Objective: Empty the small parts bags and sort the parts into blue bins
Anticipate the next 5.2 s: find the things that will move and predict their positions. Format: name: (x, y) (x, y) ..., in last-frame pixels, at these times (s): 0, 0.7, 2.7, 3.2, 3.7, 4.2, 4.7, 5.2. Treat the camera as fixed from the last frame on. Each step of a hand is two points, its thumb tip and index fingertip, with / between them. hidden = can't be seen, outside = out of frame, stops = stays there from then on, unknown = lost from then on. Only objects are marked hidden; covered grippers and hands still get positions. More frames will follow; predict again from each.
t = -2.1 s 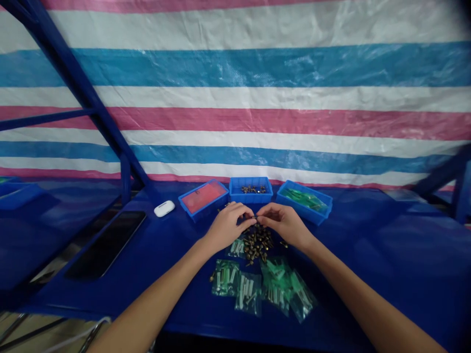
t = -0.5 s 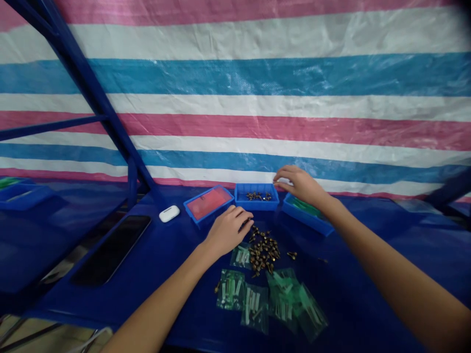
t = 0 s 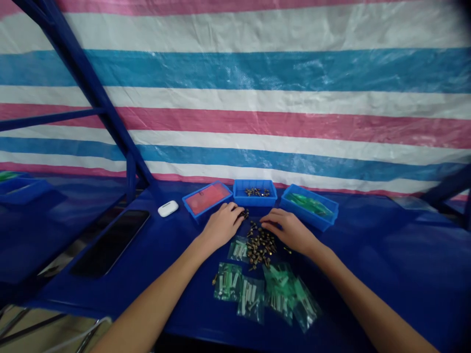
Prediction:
black smartphone: (113, 242) (113, 242) (116, 240) (78, 234) (107, 236) (117, 241) (113, 242) (113, 242)
left hand: (243, 217)/(245, 210) (250, 219)/(253, 215) (131, 242)/(114, 241) (98, 236)/(75, 227) (120, 247)/(103, 239) (128, 247)/(115, 234) (242, 194)/(235, 201) (247, 205)/(242, 212)
right hand: (264, 224)/(259, 223) (264, 216)/(263, 215) (274, 209)/(272, 201) (277, 207)/(275, 200) (275, 209)/(274, 202) (275, 210)/(272, 205) (263, 233)/(262, 234) (263, 228)/(264, 231)

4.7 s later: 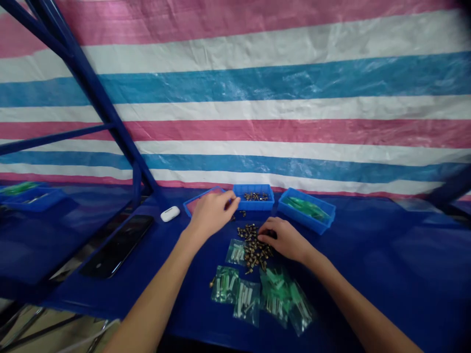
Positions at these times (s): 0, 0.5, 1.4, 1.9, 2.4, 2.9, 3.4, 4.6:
left hand: (238, 198)/(232, 205) (244, 209)/(240, 215) (235, 220)/(233, 220) (252, 229)/(253, 225) (247, 222)/(250, 214) (241, 223)/(244, 224) (244, 229)/(240, 230) (245, 216)/(245, 216)
right hand: (260, 236)/(259, 237) (261, 232)/(261, 234) (261, 211)/(258, 204) (258, 227)/(251, 222) (258, 211)/(257, 213) (258, 238)/(255, 234) (266, 232)/(264, 236) (257, 226)/(253, 221)

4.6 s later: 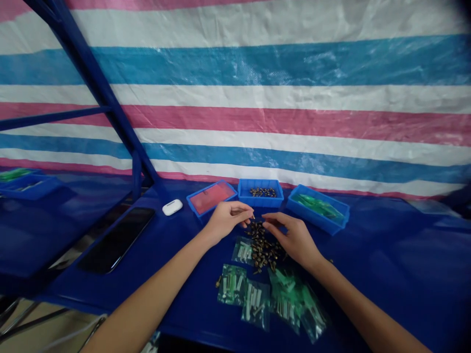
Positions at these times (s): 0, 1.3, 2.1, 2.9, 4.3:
left hand: (254, 213)/(253, 213) (243, 207)/(245, 209) (249, 219)/(244, 223) (259, 226)/(257, 222) (256, 227)/(257, 220)
right hand: (266, 224)/(261, 219) (272, 207)/(270, 214) (267, 230)/(266, 232) (264, 223)/(263, 224) (264, 227)/(261, 229)

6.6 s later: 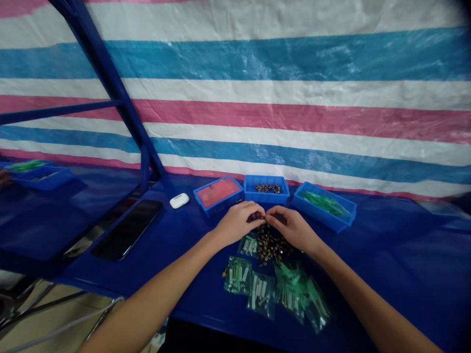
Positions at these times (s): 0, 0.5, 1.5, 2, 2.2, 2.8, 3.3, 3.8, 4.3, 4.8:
left hand: (266, 221)/(265, 217) (268, 226)/(264, 215) (246, 209)/(242, 202) (249, 213)/(248, 210) (251, 214)/(250, 212) (253, 218)/(267, 217) (255, 214)/(263, 210) (255, 214)/(262, 210) (255, 213)/(261, 210) (270, 221)/(266, 222)
right hand: (268, 217)/(264, 220) (272, 230)/(275, 240) (271, 210)/(269, 213) (260, 209)/(257, 206) (265, 213)/(266, 214) (276, 219)/(278, 218) (275, 217)/(271, 211) (273, 198)/(271, 195) (273, 222)/(267, 220) (272, 221)/(270, 219)

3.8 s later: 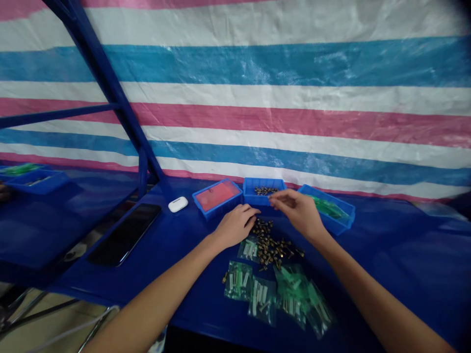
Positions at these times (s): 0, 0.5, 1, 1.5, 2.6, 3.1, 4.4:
left hand: (255, 217)/(262, 213) (255, 217)/(261, 213) (270, 225)/(266, 226) (267, 222)/(265, 220) (251, 210)/(252, 213) (256, 216)/(257, 218) (272, 228)/(272, 225)
right hand: (273, 201)/(271, 198) (273, 225)/(267, 223) (273, 225)/(270, 222) (273, 222)/(268, 226) (273, 209)/(275, 217) (271, 223)/(270, 224) (272, 228)/(271, 239)

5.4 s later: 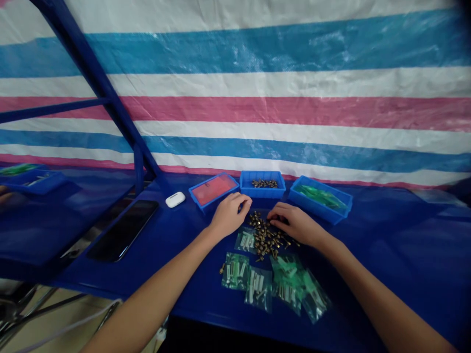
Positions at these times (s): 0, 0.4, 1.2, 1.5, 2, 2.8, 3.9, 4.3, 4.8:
left hand: (249, 203)/(252, 205) (250, 203)/(253, 206) (262, 218)/(262, 214) (260, 217)/(263, 214) (252, 202)/(254, 200) (250, 206)/(254, 207) (265, 216)/(263, 212) (260, 212)/(260, 204) (251, 206)/(254, 207)
right hand: (273, 221)/(267, 222) (272, 223)/(269, 227) (266, 216)/(263, 219) (266, 215)/(264, 222) (273, 184)/(274, 196) (271, 217)/(268, 219) (268, 209)/(266, 212) (265, 215)/(263, 220) (265, 211)/(257, 207)

